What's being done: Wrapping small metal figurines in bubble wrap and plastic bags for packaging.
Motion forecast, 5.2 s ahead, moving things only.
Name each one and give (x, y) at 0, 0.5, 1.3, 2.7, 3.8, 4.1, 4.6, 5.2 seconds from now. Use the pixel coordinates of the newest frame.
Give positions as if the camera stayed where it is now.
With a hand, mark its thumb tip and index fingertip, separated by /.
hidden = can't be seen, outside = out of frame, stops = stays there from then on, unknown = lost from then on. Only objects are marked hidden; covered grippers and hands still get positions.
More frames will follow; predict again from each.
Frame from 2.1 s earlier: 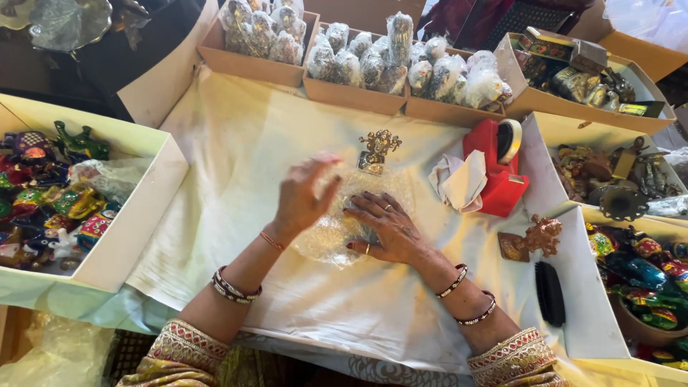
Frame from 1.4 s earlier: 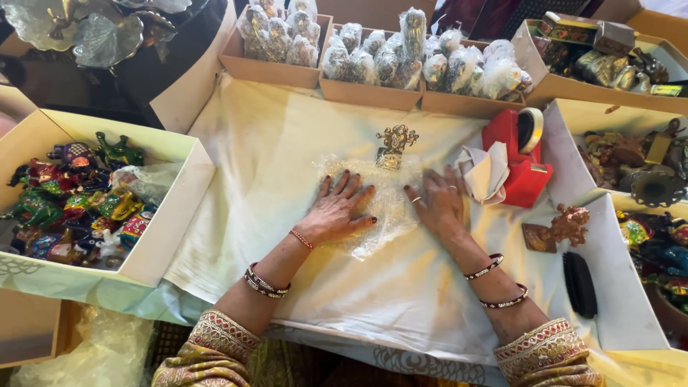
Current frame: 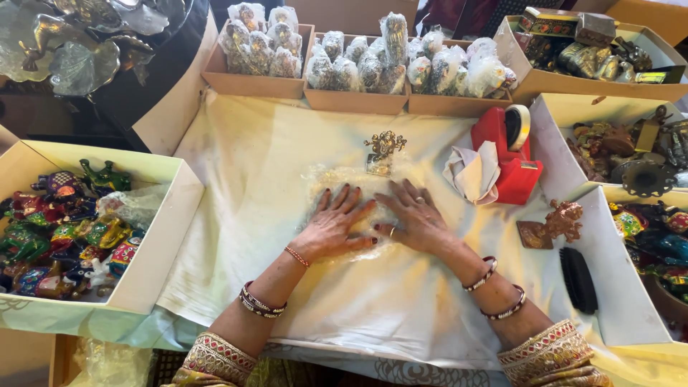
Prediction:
small brass deity figurine: (383, 152) (383, 152) (396, 135) (369, 200) (369, 200) (369, 200) (358, 216) (354, 222)
clear bubble wrap sheet: (365, 206) (376, 208) (372, 213) (363, 211) (366, 210) (364, 213) (351, 220) (358, 216)
left hand: (372, 244)/(371, 197) (372, 242)/(366, 199) (371, 242)/(365, 200) (317, 180)/(294, 160) (329, 178)/(331, 180) (332, 180)/(336, 176) (326, 177)/(331, 173) (352, 196)/(358, 184)
right hand: (379, 231)/(379, 194) (406, 199)/(411, 178) (405, 145)/(402, 131) (407, 182)/(428, 163) (424, 176)/(425, 174) (408, 192)/(411, 178) (383, 202)/(383, 190) (375, 208)/(361, 197)

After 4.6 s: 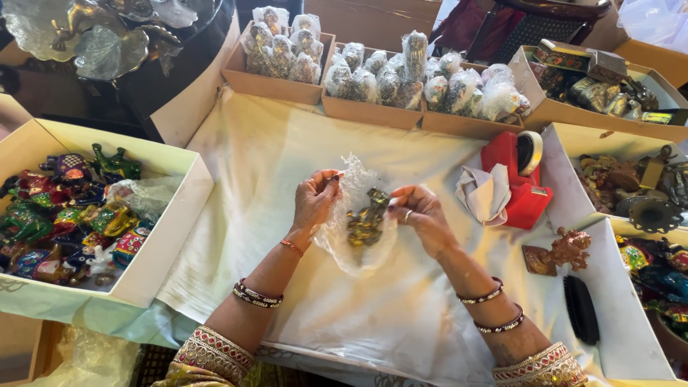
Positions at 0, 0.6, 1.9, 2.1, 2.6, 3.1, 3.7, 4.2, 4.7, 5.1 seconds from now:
small brass deity figurine: (368, 220) (363, 226) (367, 232) (370, 231) (378, 237) (375, 246) (383, 221) (387, 220) (390, 225) (394, 223)
clear bubble wrap sheet: (360, 224) (367, 220) (366, 227) (366, 227) (376, 235) (371, 244) (387, 220) (390, 218) (392, 222) (396, 220)
left hand: (338, 179)/(343, 176) (364, 200)/(370, 189) (355, 212)/(354, 208) (357, 198)/(354, 201) (375, 225)/(381, 210) (375, 243)/(384, 193) (378, 232)/(380, 214) (381, 246)/(380, 225) (381, 226)/(378, 221) (391, 231)/(381, 224)
right hand: (394, 209)/(394, 197) (385, 214)/(373, 202) (398, 256)/(395, 255) (402, 276)/(397, 277) (395, 214)/(394, 204) (389, 221)/(387, 212) (408, 203)/(414, 201) (407, 204)/(409, 200) (405, 203)/(406, 202) (412, 207)/(411, 202)

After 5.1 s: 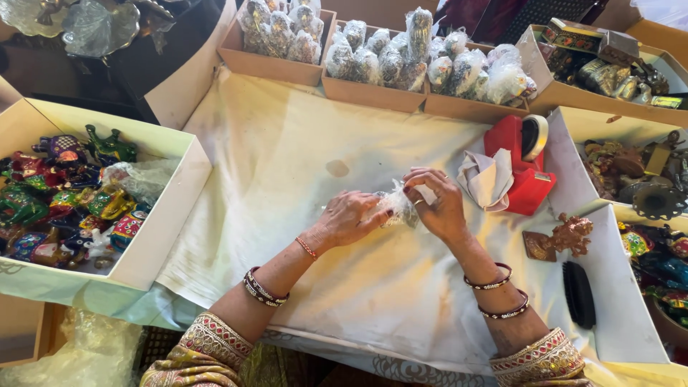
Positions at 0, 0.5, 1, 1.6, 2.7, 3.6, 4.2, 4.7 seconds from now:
small brass deity figurine: (392, 209) (389, 218) (385, 218) (387, 220) (407, 221) (414, 218) (407, 215) (404, 218)
clear bubble wrap sheet: (394, 205) (391, 215) (393, 226) (392, 225) (416, 235) (416, 223) (409, 219) (400, 225)
left hand: (388, 216)/(379, 210) (404, 234)/(383, 232) (365, 198)/(371, 195) (399, 184)/(389, 184) (421, 211)/(422, 201) (430, 221)/(425, 209) (419, 211)/(424, 200) (418, 208)/(421, 195)
right hand: (411, 192)/(410, 187) (403, 195)/(406, 192) (482, 204)/(486, 200) (445, 209)/(449, 196) (462, 238)/(457, 224) (450, 211)/(441, 214) (437, 229)/(435, 210) (424, 226)/(424, 205)

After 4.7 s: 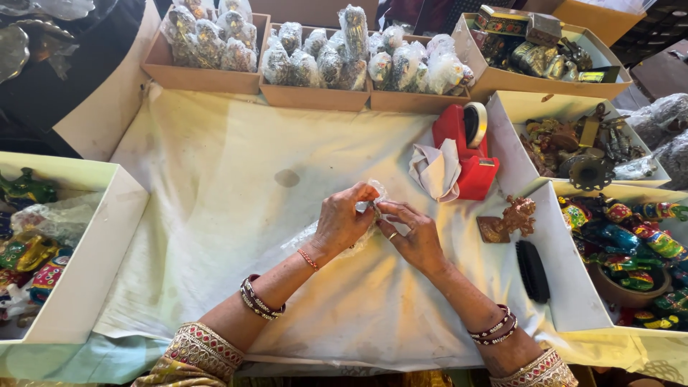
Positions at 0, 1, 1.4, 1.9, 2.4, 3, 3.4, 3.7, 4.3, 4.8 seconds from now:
small brass deity figurine: (360, 218) (379, 247) (378, 252) (379, 250) (379, 250) (372, 223) (374, 211) stops
clear bubble wrap sheet: (357, 226) (383, 257) (383, 265) (386, 264) (385, 262) (376, 223) (379, 211) (376, 211) (374, 205) (372, 205)
left hand: (372, 206)/(373, 192) (369, 218)/(377, 189) (370, 217)/(378, 207) (373, 217)/(373, 211) (371, 226)/(377, 196) (363, 207)/(359, 197) (362, 203)/(350, 196) (359, 201)/(347, 196) (363, 200)/(355, 197) (362, 202)/(349, 203)
right hand: (381, 223)/(378, 202) (388, 217)/(393, 189) (388, 218)/(383, 211) (386, 220)/(383, 199) (387, 223)/(384, 196) (395, 210)/(401, 185) (392, 213)/(402, 180) (396, 217)/(390, 208) (386, 227)/(379, 219) (383, 228)/(378, 217)

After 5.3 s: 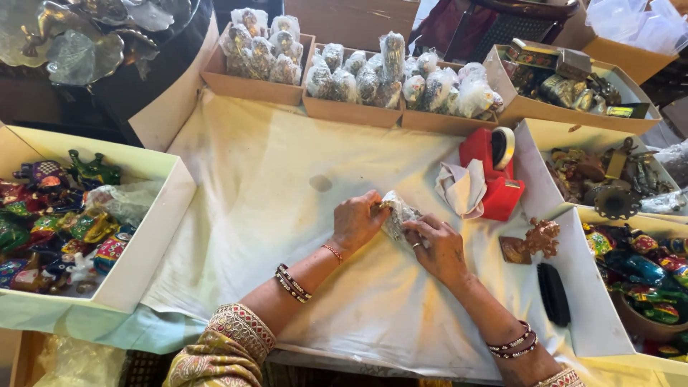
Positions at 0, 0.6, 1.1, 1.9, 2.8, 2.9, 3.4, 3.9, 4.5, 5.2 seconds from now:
clear bubble wrap sheet: (399, 215) (403, 215) (405, 215) (436, 233) (417, 226) (416, 230) (398, 217) (400, 214) (400, 203) (405, 208)
left hand: (389, 210)/(379, 206) (390, 211)/(378, 208) (391, 212)/(377, 209) (390, 212)/(380, 207) (385, 215)/(379, 200) (390, 213)/(379, 206) (390, 212)/(379, 210) (392, 210)/(379, 210) (380, 199)/(365, 203) (385, 202)/(371, 203)
right hand: (411, 235)/(405, 225) (415, 233)/(412, 224) (380, 275)/(393, 245) (361, 195)/(375, 204) (343, 231)/(352, 227) (315, 285)/(340, 279) (406, 219)/(413, 207) (403, 231)/(401, 226) (423, 211)/(431, 177) (432, 213)/(433, 203)

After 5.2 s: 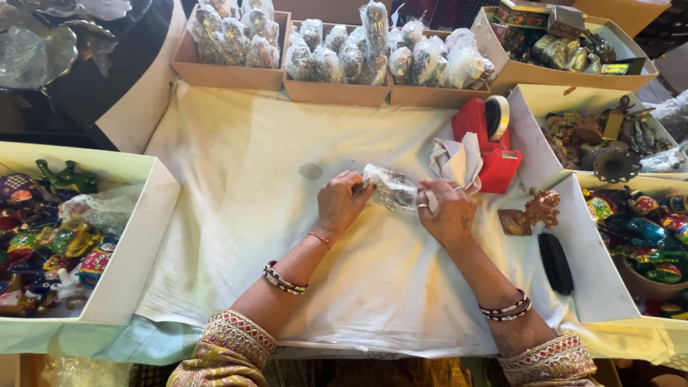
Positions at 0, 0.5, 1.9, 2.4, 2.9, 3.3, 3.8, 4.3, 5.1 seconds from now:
small brass deity figurine: (390, 191) (382, 200) (374, 196) stops
clear bubble wrap sheet: (394, 190) (382, 194) (374, 173) (373, 172) (372, 172) (373, 171) (378, 171) (384, 179) (379, 187)
crumpled white cloth: (457, 162) (457, 162) (457, 162) (457, 162) (457, 162) (457, 162) (457, 162) (457, 162) (429, 156)
left hand: (373, 186)/(359, 188) (370, 196)/(373, 193) (389, 203)/(384, 199) (386, 208)/(391, 199) (381, 209)/(388, 200) (382, 210)/(390, 200) (379, 210)/(394, 199) (383, 214)/(383, 207) (381, 209)/(381, 204)
right hand: (423, 193)/(423, 183) (382, 218)/(390, 191) (400, 212)/(393, 194) (400, 216)/(393, 193) (393, 213)/(393, 193) (391, 212)/(392, 191) (400, 207)/(397, 192) (396, 208)/(392, 200) (384, 160)/(393, 163)

